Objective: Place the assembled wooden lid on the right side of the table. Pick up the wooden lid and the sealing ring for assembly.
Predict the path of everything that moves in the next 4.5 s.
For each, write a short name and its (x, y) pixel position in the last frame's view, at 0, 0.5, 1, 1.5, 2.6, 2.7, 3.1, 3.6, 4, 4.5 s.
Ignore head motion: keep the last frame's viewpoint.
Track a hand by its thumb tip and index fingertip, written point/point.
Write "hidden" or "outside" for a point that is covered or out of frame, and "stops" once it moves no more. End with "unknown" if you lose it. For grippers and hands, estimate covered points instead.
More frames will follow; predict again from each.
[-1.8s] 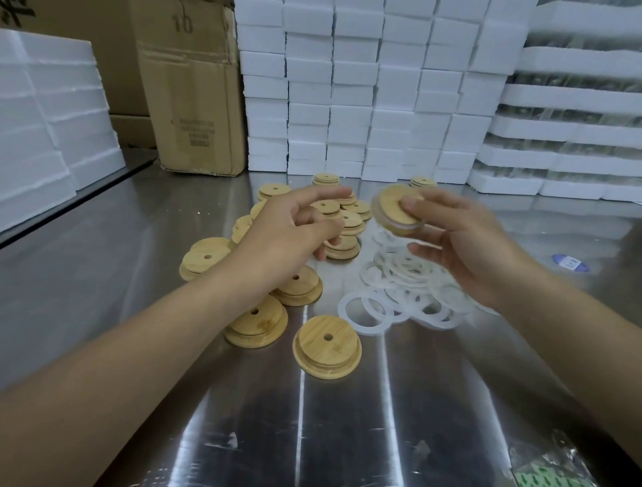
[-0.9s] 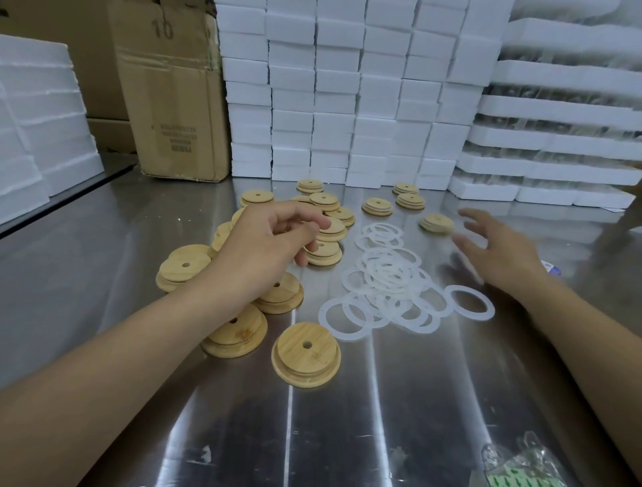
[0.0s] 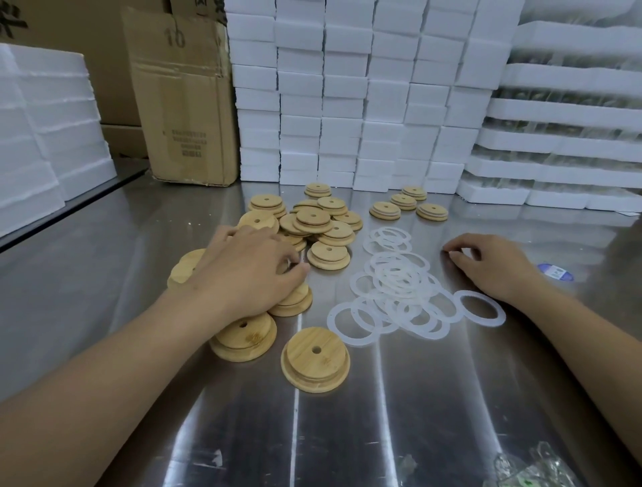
round bamboo lid: hidden (265, 260) (262, 259) (294, 227) (342, 260) (342, 262) (342, 255) (334, 242) (335, 239) (352, 237)
white silicone sealing ring: hidden (410, 267) (429, 251) (332, 263) (343, 260) (342, 261) (345, 253) (337, 239) (340, 234) (352, 233)
left hand: (309, 257)/(303, 261) (269, 236)/(277, 231) (285, 254)/(270, 233) (319, 233)/(296, 197) (336, 244)/(357, 226) (334, 244)/(356, 227) (330, 241)/(357, 226) (315, 226)/(336, 215) (319, 224)/(336, 211) (333, 233)/(331, 239)
right hand: (455, 251)/(442, 250) (415, 259)/(413, 261) (431, 225)/(429, 222) (346, 258)/(343, 252) (358, 245)/(367, 254) (359, 246)/(366, 255) (365, 232)/(365, 244) (363, 237)/(360, 251) (357, 247)/(360, 257) (374, 226)/(379, 232)

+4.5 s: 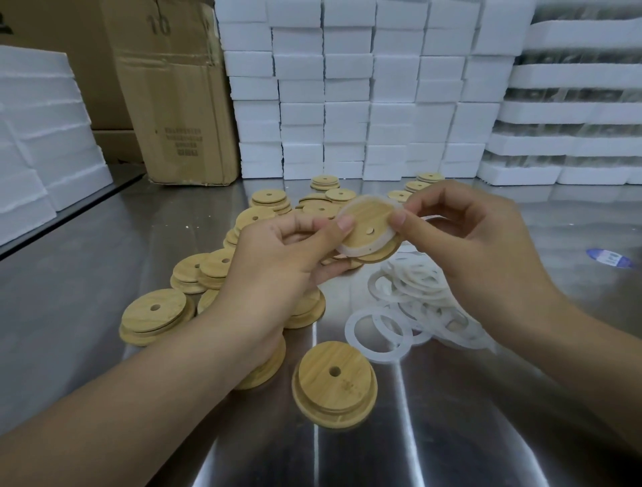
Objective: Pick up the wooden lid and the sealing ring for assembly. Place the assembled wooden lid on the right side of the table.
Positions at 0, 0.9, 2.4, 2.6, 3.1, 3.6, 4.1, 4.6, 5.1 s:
round bamboo lid: (369, 230) (356, 238) (355, 265) (355, 259) (354, 250) (357, 252) (360, 252) (502, 234) (427, 197)
white silicone sealing ring: (368, 225) (357, 234) (357, 263) (358, 258) (356, 250) (359, 252) (363, 250) (502, 234) (427, 198)
left hand: (345, 226)/(344, 234) (345, 230)/(339, 216) (360, 243)/(362, 220) (355, 241)/(359, 217) (351, 240)/(352, 210) (352, 237)/(365, 216) (352, 242)/(359, 220) (328, 221)/(340, 201) (314, 225)/(329, 209)
right hand: (395, 215)/(402, 222) (387, 227)/(391, 245) (378, 242)/(382, 252) (390, 239)/(387, 252) (382, 245)/(385, 257) (392, 251)/(396, 263) (382, 256)/(395, 253) (511, 232)/(525, 237) (492, 230)/(483, 194)

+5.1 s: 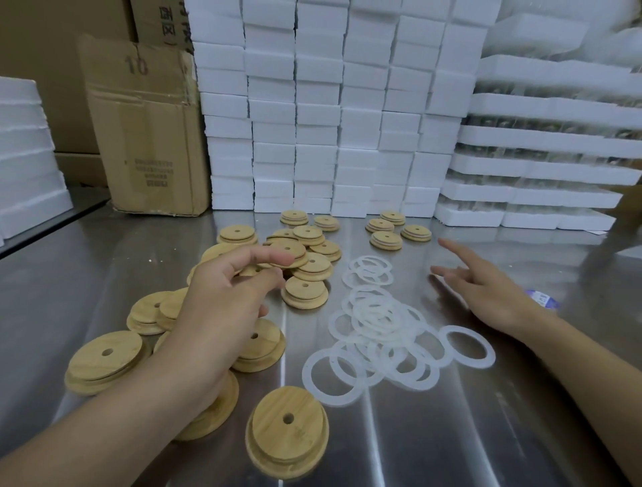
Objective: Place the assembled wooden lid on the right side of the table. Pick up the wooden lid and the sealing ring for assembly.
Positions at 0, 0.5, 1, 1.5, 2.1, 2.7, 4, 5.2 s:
round bamboo lid: (258, 344) (258, 344) (255, 345) (273, 299) (309, 310) (319, 313) (319, 311) (312, 305)
white silicone sealing ring: hidden (378, 313) (379, 312) (377, 298) (329, 315) (327, 313) (324, 311) (317, 300)
left hand: (277, 268)/(291, 255) (281, 279)/(285, 282) (304, 343)/(294, 301) (283, 258)/(299, 278) (300, 293)/(311, 279) (315, 307)/(328, 288) (300, 311)/(299, 309) (306, 305)/(299, 291)
right hand: (442, 272)/(434, 239) (431, 280)/(418, 275) (387, 302)/(389, 299) (380, 276)/(384, 280) (340, 290)/(345, 296) (330, 294)/(336, 298) (338, 294)/(341, 299) (337, 301)/(343, 312)

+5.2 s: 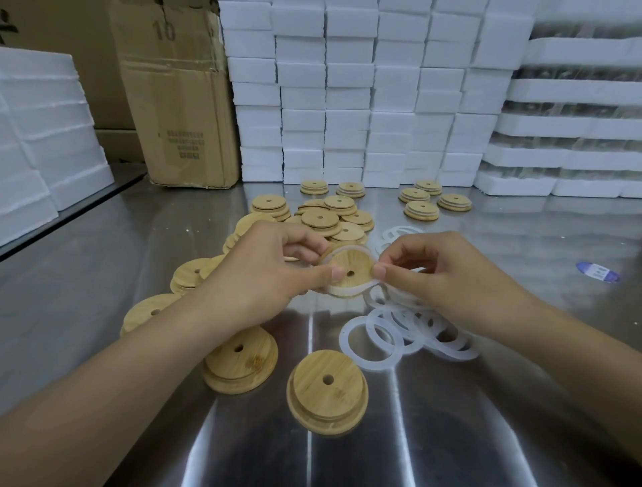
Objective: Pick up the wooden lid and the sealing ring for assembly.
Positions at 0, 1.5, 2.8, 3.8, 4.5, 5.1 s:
round bamboo lid: (350, 271) (347, 264) (358, 283) (360, 294) (352, 282) (352, 263)
white silicone sealing ring: (351, 269) (348, 264) (360, 281) (363, 292) (355, 282) (352, 262)
left hand: (342, 272)/(334, 258) (347, 256)/(340, 240) (358, 271)/(366, 259) (361, 286)/(370, 272) (350, 279)/(351, 262) (346, 255)/(351, 237)
right hand: (374, 269)/(381, 279) (371, 257)/(380, 270) (378, 254)/(381, 267) (391, 263)/(394, 274) (386, 264)/(384, 269) (370, 265)/(361, 234)

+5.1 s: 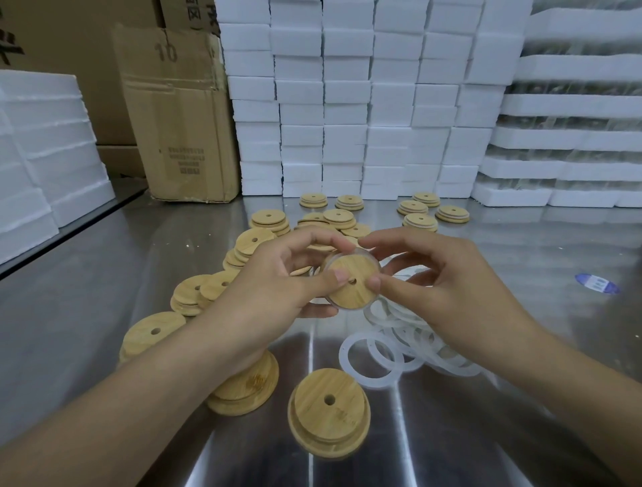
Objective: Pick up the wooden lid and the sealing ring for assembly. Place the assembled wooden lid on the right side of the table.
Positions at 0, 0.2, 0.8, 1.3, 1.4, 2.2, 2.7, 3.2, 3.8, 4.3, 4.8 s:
round bamboo lid: (352, 279) (355, 286) (347, 279) (354, 287) (356, 292) (355, 287) (370, 273) (512, 261) (457, 224) stops
white silicone sealing ring: (352, 278) (355, 284) (349, 277) (355, 285) (357, 290) (356, 286) (369, 276) (511, 262) (457, 226) stops
round bamboo lid: (219, 288) (219, 288) (219, 288) (219, 288) (219, 288) (219, 288) (219, 288) (219, 288) (219, 288) (219, 288) (237, 284)
left hand: (346, 271)/(350, 253) (350, 277)/(359, 260) (344, 269)/(352, 252) (351, 277)/(361, 260) (353, 283)/(365, 265) (348, 276)/(355, 255) (343, 259)/(343, 235) (319, 243)/(312, 215) (319, 243)/(316, 219) (312, 277)/(321, 259) (274, 275)/(281, 246)
right hand: (370, 281)/(360, 250) (366, 283)/(357, 254) (373, 284)/(381, 284) (381, 273)/(383, 277) (382, 277)/(385, 285) (381, 268)/(384, 278) (385, 267)/(385, 249) (525, 252)/(522, 260) (508, 251)/(485, 232) (462, 269)/(452, 246) (409, 287)/(399, 285)

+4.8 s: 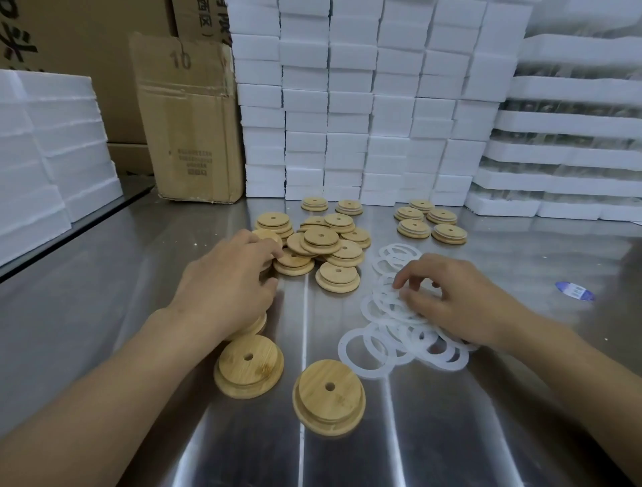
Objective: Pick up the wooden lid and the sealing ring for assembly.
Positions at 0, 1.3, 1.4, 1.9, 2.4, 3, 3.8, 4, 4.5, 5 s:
round bamboo lid: (246, 281) (324, 266) (326, 267) (329, 272) (329, 272) (325, 270) (355, 280) (360, 287) (357, 291) (353, 296)
white silicone sealing ring: hidden hidden hidden hidden (401, 260) (387, 307) (367, 290) (367, 295) (358, 293) (354, 297)
left hand: (279, 275)/(286, 247) (317, 250)/(326, 252) (320, 255)/(328, 254) (326, 257)/(334, 256) (325, 256)/(333, 255) (318, 256)/(328, 256) (346, 250)/(365, 262) (370, 289)/(378, 265) (355, 276)/(379, 278) (354, 277)/(365, 264)
right hand: (403, 289)/(394, 286) (438, 270)/(420, 248) (434, 272)/(418, 254) (426, 272)/(410, 245) (416, 261)/(400, 251) (378, 314)/(371, 299) (376, 263)/(379, 250) (371, 270)/(375, 258) (372, 276)/(373, 266) (372, 286)/(374, 285)

